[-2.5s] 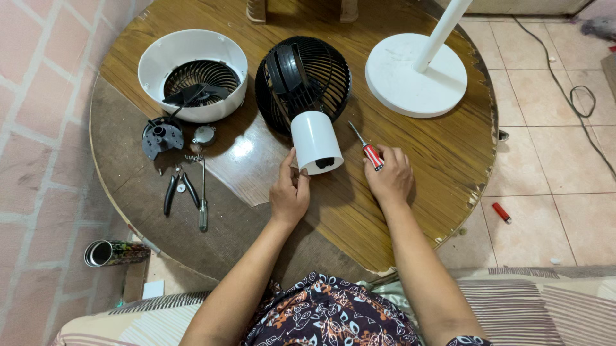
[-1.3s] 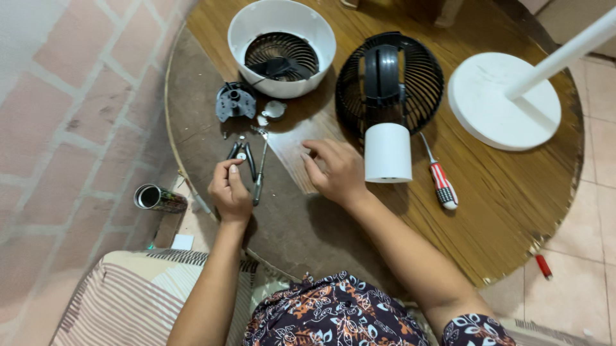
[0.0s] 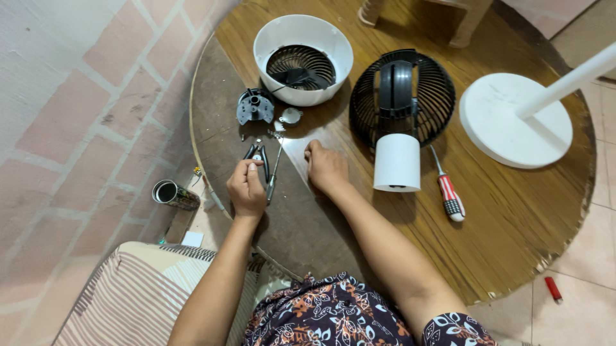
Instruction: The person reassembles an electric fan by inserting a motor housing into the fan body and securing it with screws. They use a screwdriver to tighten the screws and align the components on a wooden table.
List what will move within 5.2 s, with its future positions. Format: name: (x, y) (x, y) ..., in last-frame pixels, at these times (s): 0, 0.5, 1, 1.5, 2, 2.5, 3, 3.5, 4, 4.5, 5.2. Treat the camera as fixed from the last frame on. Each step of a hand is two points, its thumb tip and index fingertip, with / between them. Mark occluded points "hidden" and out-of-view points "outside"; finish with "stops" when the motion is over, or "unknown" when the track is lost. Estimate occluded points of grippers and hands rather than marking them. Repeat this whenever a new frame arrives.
screwdriver with stars-and-stripes handle: (447, 188) (447, 188) (447, 188) (447, 188) (450, 187) (461, 184) (441, 198) (433, 200) (432, 199) (429, 201) (441, 207)
small metal screw: hidden (364, 174) (430, 195) (419, 210) (412, 191) (393, 183) (391, 170) (388, 170) (389, 169) (389, 170) (413, 163)
left hand: (250, 164)/(258, 163) (356, 174)/(366, 173) (421, 194)/(421, 200) (414, 203)/(409, 208) (407, 190)/(406, 190) (388, 180)/(387, 178) (384, 169)/(387, 166) (385, 169)/(388, 166) (385, 168)/(388, 166) (385, 170)/(387, 167) (399, 198)/(387, 157)
right hand: (307, 152)/(310, 153) (372, 178)/(376, 173) (438, 202)/(439, 196) (424, 214)/(426, 209) (446, 201)/(469, 192) (475, 195)/(480, 188) (469, 212)/(471, 201) (459, 213)/(461, 203) (455, 213)/(459, 202) (447, 222)/(447, 202) (464, 220)/(453, 206)

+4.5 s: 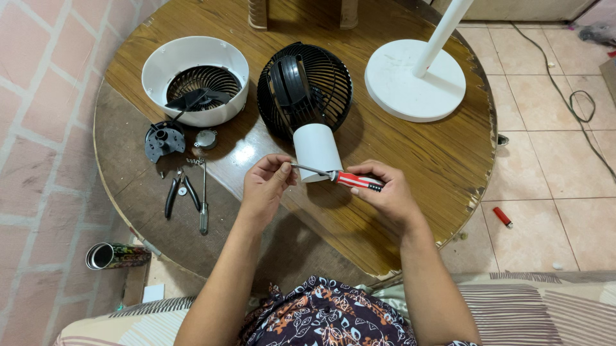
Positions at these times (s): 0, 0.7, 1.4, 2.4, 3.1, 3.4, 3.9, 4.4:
screwdriver with stars-and-stripes handle: (348, 179) (364, 180) (362, 174) (361, 165) (366, 162) (366, 162) (363, 176) (358, 179)
small metal screw: (291, 164) (315, 150) (322, 132) hidden hidden hidden hidden hidden
left hand: (286, 165)/(288, 161) (313, 186)/(289, 152) (310, 145)/(302, 122) (319, 156)/(299, 123) (320, 159)/(302, 126) (322, 162)/(304, 130) (322, 167)/(321, 136) (324, 163)/(305, 139)
right hand: (355, 194)/(351, 176) (374, 187)/(363, 177) (375, 181)/(364, 167) (369, 166)/(362, 150) (374, 161)/(363, 147) (363, 168)/(365, 151) (368, 175)/(365, 172) (361, 173)/(358, 179)

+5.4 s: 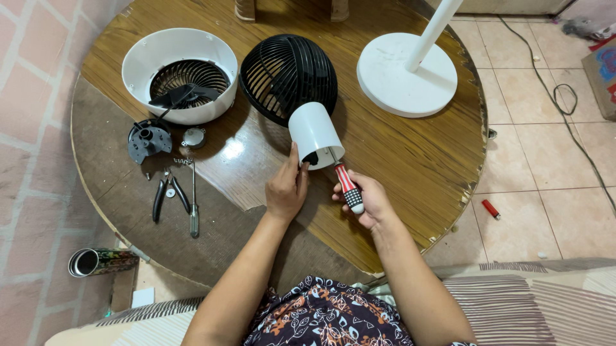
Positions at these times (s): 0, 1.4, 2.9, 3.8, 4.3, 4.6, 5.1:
screwdriver with stars-and-stripes handle: (344, 179) (341, 177) (342, 178) (344, 180) (374, 181) (378, 153) (376, 149)
left hand: (306, 164)/(293, 141) (308, 166)/(295, 142) (306, 167)/(294, 144) (306, 166)/(293, 143) (299, 165)/(287, 143) (297, 165)/(285, 142) (287, 169)/(276, 148)
right hand: (351, 172)/(343, 178) (348, 171)/(340, 176) (348, 169)/(340, 176) (351, 170)/(339, 176) (374, 186)/(377, 182) (379, 161)/(382, 151) (374, 157)/(384, 144)

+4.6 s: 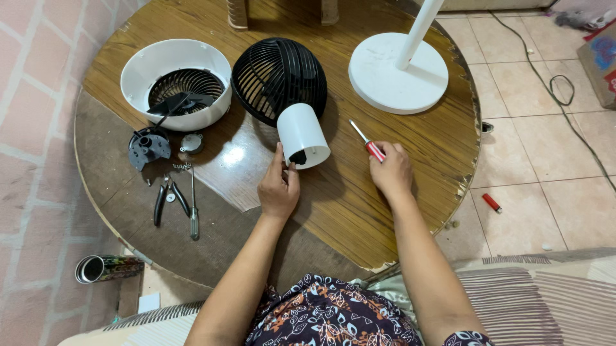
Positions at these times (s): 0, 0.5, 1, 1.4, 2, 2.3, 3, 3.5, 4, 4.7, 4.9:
flat black plastic mounting plate: (148, 149) (148, 149) (148, 149) (148, 149) (147, 150) (156, 149) (184, 147) (263, 169) (270, 170) (266, 176) (270, 181)
small round silver motor: (192, 142) (192, 142) (192, 142) (192, 142) (195, 146) (214, 151) (258, 161) (316, 152) (322, 154) (319, 168) (313, 170)
left hand: (292, 165)/(278, 143) (282, 169)/(270, 149) (232, 188)/(227, 163) (151, 197)/(135, 179) (150, 169)/(137, 148) (145, 166)/(134, 145) (171, 159)/(163, 149) (250, 173)/(247, 165) (253, 173)/(257, 165) (247, 175)/(258, 165) (251, 173)/(261, 162)
right hand: (373, 158)/(376, 148) (368, 154)/(378, 140) (338, 161)/(343, 151) (238, 186)/(232, 175) (203, 163)/(175, 146) (204, 166)/(191, 148) (250, 185)/(242, 163) (309, 166)/(311, 154) (316, 167)/(317, 155) (310, 178)/(310, 154) (305, 180)/(309, 155)

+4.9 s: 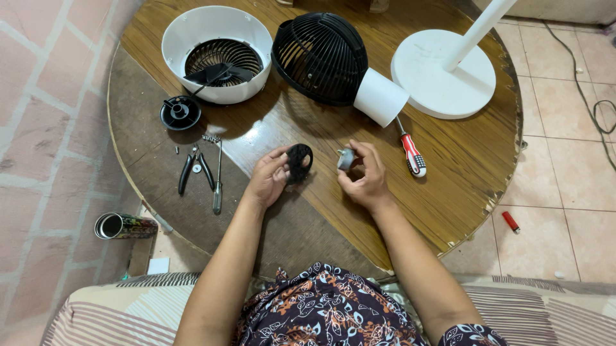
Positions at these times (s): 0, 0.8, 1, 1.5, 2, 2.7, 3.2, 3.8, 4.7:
flat black plastic mounting plate: (299, 163) (305, 166) (311, 170) (318, 163) (318, 163) (316, 166) stops
small round silver motor: (346, 159) (332, 162) (336, 163) (338, 162) (337, 163) (329, 164) (328, 167) (326, 168) (321, 166)
left hand: (286, 153)/(297, 143) (291, 150)/(302, 142) (297, 148)/(307, 157) (306, 156)/(317, 153) (309, 166)/(316, 152) (307, 170)/(317, 153) (308, 171)/(319, 153) (313, 167)/(318, 157) (306, 163)/(313, 157)
right hand: (341, 168)/(351, 142) (334, 175)/(335, 155) (337, 174)/(342, 152) (340, 174)/(346, 149) (339, 175)/(343, 152) (335, 176)/(336, 154) (334, 178)/(330, 158) (332, 180)/(331, 156) (328, 178)/(332, 156)

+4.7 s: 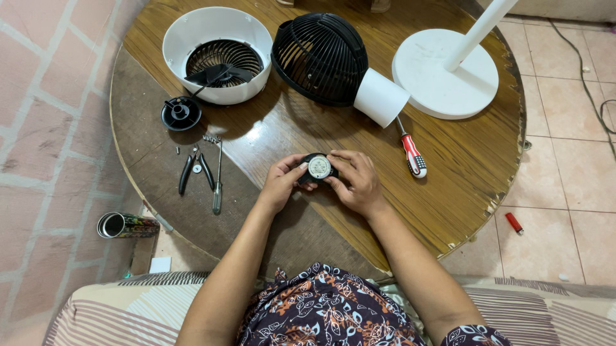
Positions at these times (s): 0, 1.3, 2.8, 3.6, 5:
small metal screw: hidden hidden hidden (196, 140) (363, 165)
left hand: (305, 164)/(312, 159) (308, 167)/(311, 154) (174, 180)/(174, 177) (173, 176)/(171, 173) (362, 172)/(361, 167)
right hand: (326, 180)/(330, 158) (338, 164)/(337, 156) (223, 167)/(218, 155) (201, 143)/(205, 142) (365, 170)/(367, 167)

